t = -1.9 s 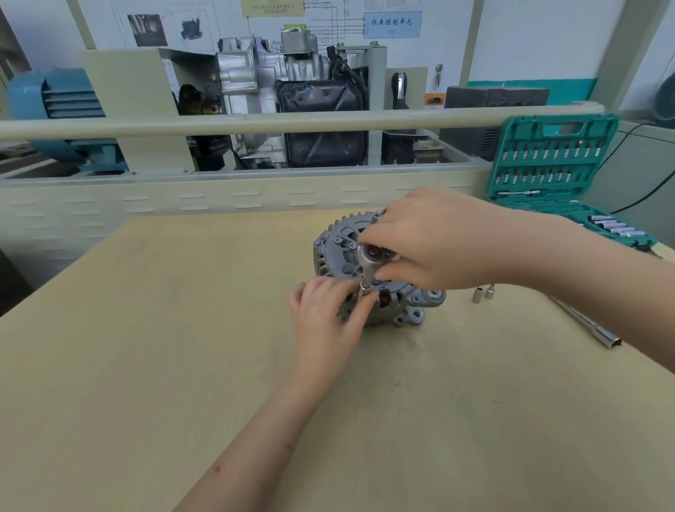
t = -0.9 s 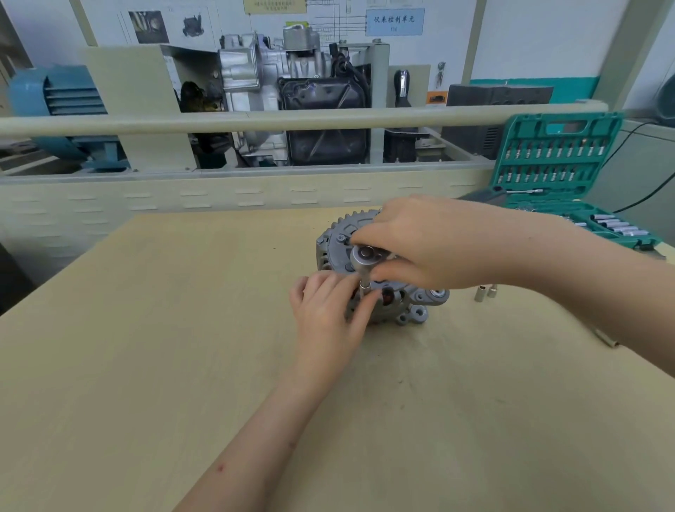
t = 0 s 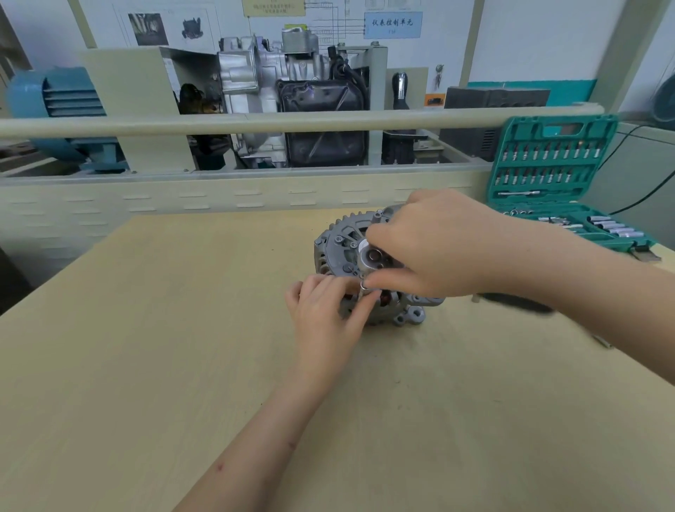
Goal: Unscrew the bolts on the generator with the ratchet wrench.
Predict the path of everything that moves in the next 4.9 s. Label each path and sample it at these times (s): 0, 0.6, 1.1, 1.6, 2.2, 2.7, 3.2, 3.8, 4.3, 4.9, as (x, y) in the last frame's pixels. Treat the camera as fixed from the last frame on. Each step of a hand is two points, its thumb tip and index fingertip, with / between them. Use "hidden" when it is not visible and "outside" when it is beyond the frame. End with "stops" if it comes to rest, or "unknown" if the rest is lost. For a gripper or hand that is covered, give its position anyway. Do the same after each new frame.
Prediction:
left hand: (377, 290)/(362, 296) (376, 290)/(364, 288) (380, 287)/(367, 293) (380, 291)/(366, 297) (379, 287)/(368, 289) (379, 283)/(366, 290) (376, 282)/(367, 294) (376, 288)/(368, 295) (376, 291)/(368, 292) (379, 290)/(371, 283)
right hand: (351, 276)/(386, 248) (355, 269)/(378, 249) (357, 275)/(385, 250) (372, 284)/(392, 252) (372, 272)/(391, 245) (362, 276)/(391, 244) (360, 279)/(393, 245) (363, 283)/(387, 250) (362, 284)/(390, 253) (358, 273)/(385, 249)

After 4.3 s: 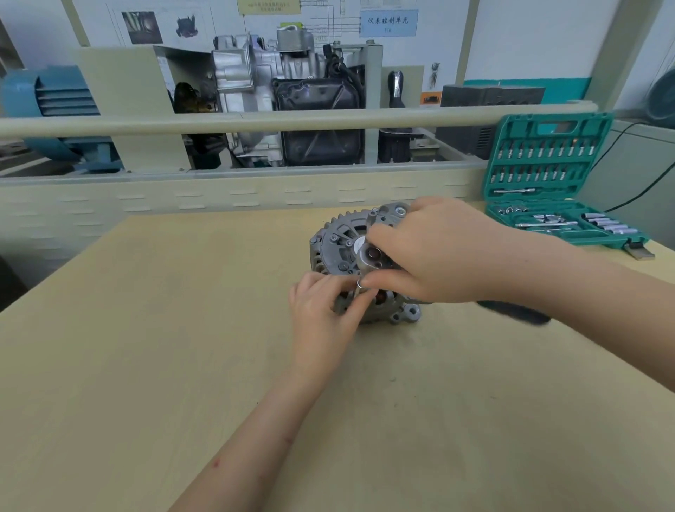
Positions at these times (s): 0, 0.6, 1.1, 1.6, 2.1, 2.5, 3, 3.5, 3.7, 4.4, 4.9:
ratchet wrench with green handle and socket extension: (377, 255) (376, 251) (373, 248) (363, 240) (404, 251) (370, 215) (394, 232) (378, 231) (389, 230) (375, 223) (366, 225)
left hand: (371, 289)/(364, 290) (374, 287)/(367, 281) (375, 285)/(362, 283) (367, 279)/(357, 288) (370, 284)/(356, 294) (367, 283)/(353, 296) (368, 284)/(357, 292) (367, 286)/(354, 302) (370, 285)/(360, 299) stops
right hand: (356, 281)/(384, 251) (352, 271)/(380, 246) (351, 267)/(376, 243) (349, 242)/(354, 223) (372, 255)/(369, 252) (366, 204)/(335, 226) (364, 245)/(364, 226) (366, 240)/(352, 237) (375, 223)/(359, 222) (374, 218)/(347, 228) (377, 214)/(342, 234)

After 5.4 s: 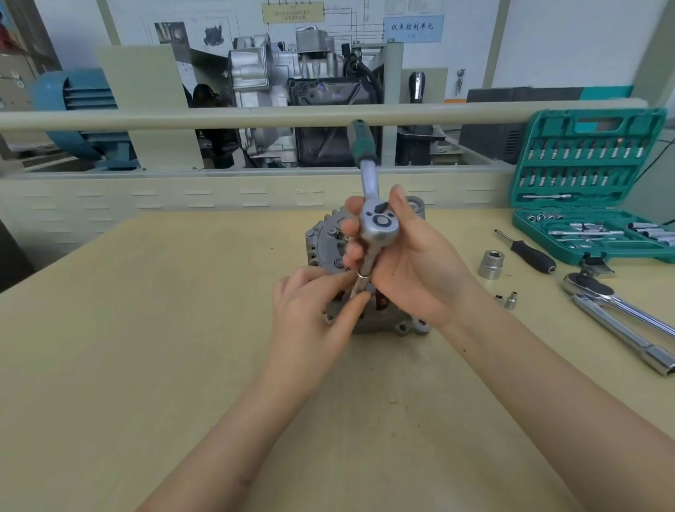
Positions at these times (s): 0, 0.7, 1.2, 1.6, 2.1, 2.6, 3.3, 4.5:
ratchet wrench with green handle and socket extension: (373, 201) (375, 211) (373, 210) (377, 206) (379, 207) (376, 209) (352, 210) (382, 216)
left hand: (368, 294)/(361, 287) (368, 290)/(353, 295) (366, 289)/(352, 300) (373, 292)/(361, 288) (370, 291)/(365, 285) (370, 290)/(353, 300) (368, 290)/(350, 302) (368, 287)/(350, 295)
right hand: (388, 187)/(344, 207) (370, 196)/(343, 218) (371, 194)/(341, 219) (387, 187)/(345, 212) (387, 186)/(351, 212) (386, 191)/(347, 211) (349, 209)/(316, 222) (377, 221)/(357, 215)

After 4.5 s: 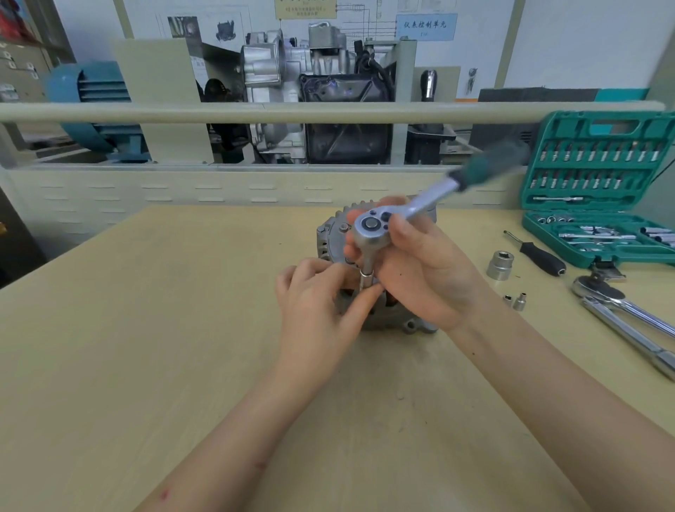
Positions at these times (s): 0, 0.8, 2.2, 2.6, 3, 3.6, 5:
ratchet wrench with green handle and socket extension: (401, 211) (384, 201) (404, 208) (405, 213) (390, 204) (392, 211) (412, 219)
left hand: (381, 283)/(362, 290) (378, 287)/(371, 281) (383, 282)/(366, 290) (379, 285)/(367, 294) (377, 283)/(362, 298) (383, 280)/(367, 302) (385, 280)/(378, 283)
right hand: (396, 215)/(374, 210) (392, 192)/(350, 208) (395, 199)/(370, 205) (395, 205)/(374, 208) (383, 194)/(356, 204) (369, 204)/(363, 205) (391, 241)/(364, 194)

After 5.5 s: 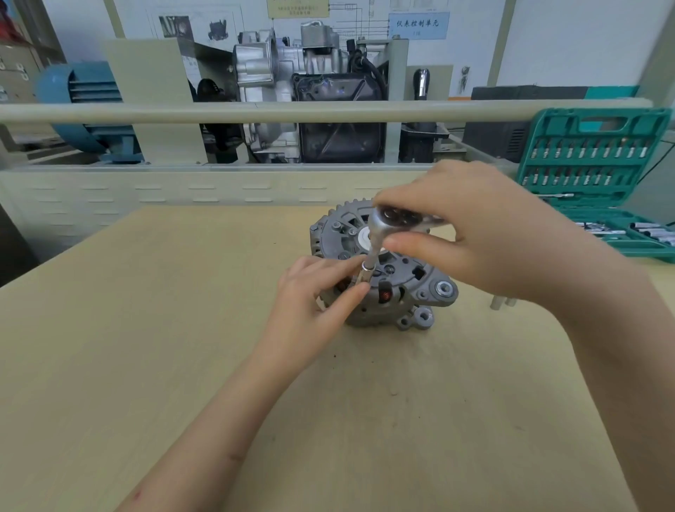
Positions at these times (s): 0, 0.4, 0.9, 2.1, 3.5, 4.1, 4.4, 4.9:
ratchet wrench with green handle and socket extension: (399, 219) (393, 222) (393, 224) stops
left hand: (372, 281)/(378, 257) (377, 282)/(373, 274) (378, 282)/(370, 281) (372, 281)/(365, 283) (372, 283)/(371, 278) (372, 280)/(378, 272) (376, 280)/(370, 279) (374, 274)/(374, 278)
right hand: (379, 233)/(388, 233) (362, 240)/(371, 222) (366, 244)/(375, 219) (358, 241)/(382, 238) (349, 244)/(377, 226) (360, 240)/(372, 226) (367, 241)/(385, 223) (367, 245)/(387, 231)

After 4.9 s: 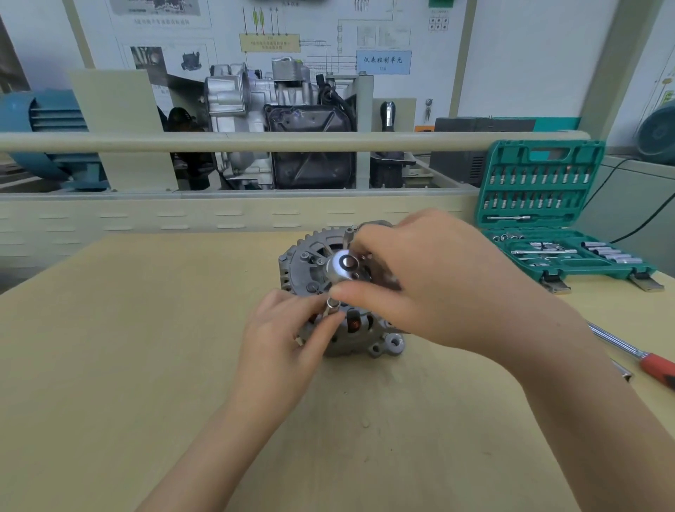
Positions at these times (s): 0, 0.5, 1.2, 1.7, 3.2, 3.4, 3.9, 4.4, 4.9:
left hand: (340, 307)/(342, 310) (338, 307)/(335, 315) (343, 310)/(344, 311) (346, 313)/(345, 313) (349, 313)/(333, 315) (351, 316)/(340, 309) (348, 318)/(340, 307) (342, 317)/(331, 314) (346, 312)/(342, 314)
right hand: (326, 285)/(349, 267) (309, 287)/(349, 278) (316, 290)/(340, 271) (312, 288)/(342, 272) (319, 290)/(370, 274) (325, 285)/(347, 275) (326, 283)/(345, 276) (316, 290)/(333, 272) (314, 291)/(348, 277)

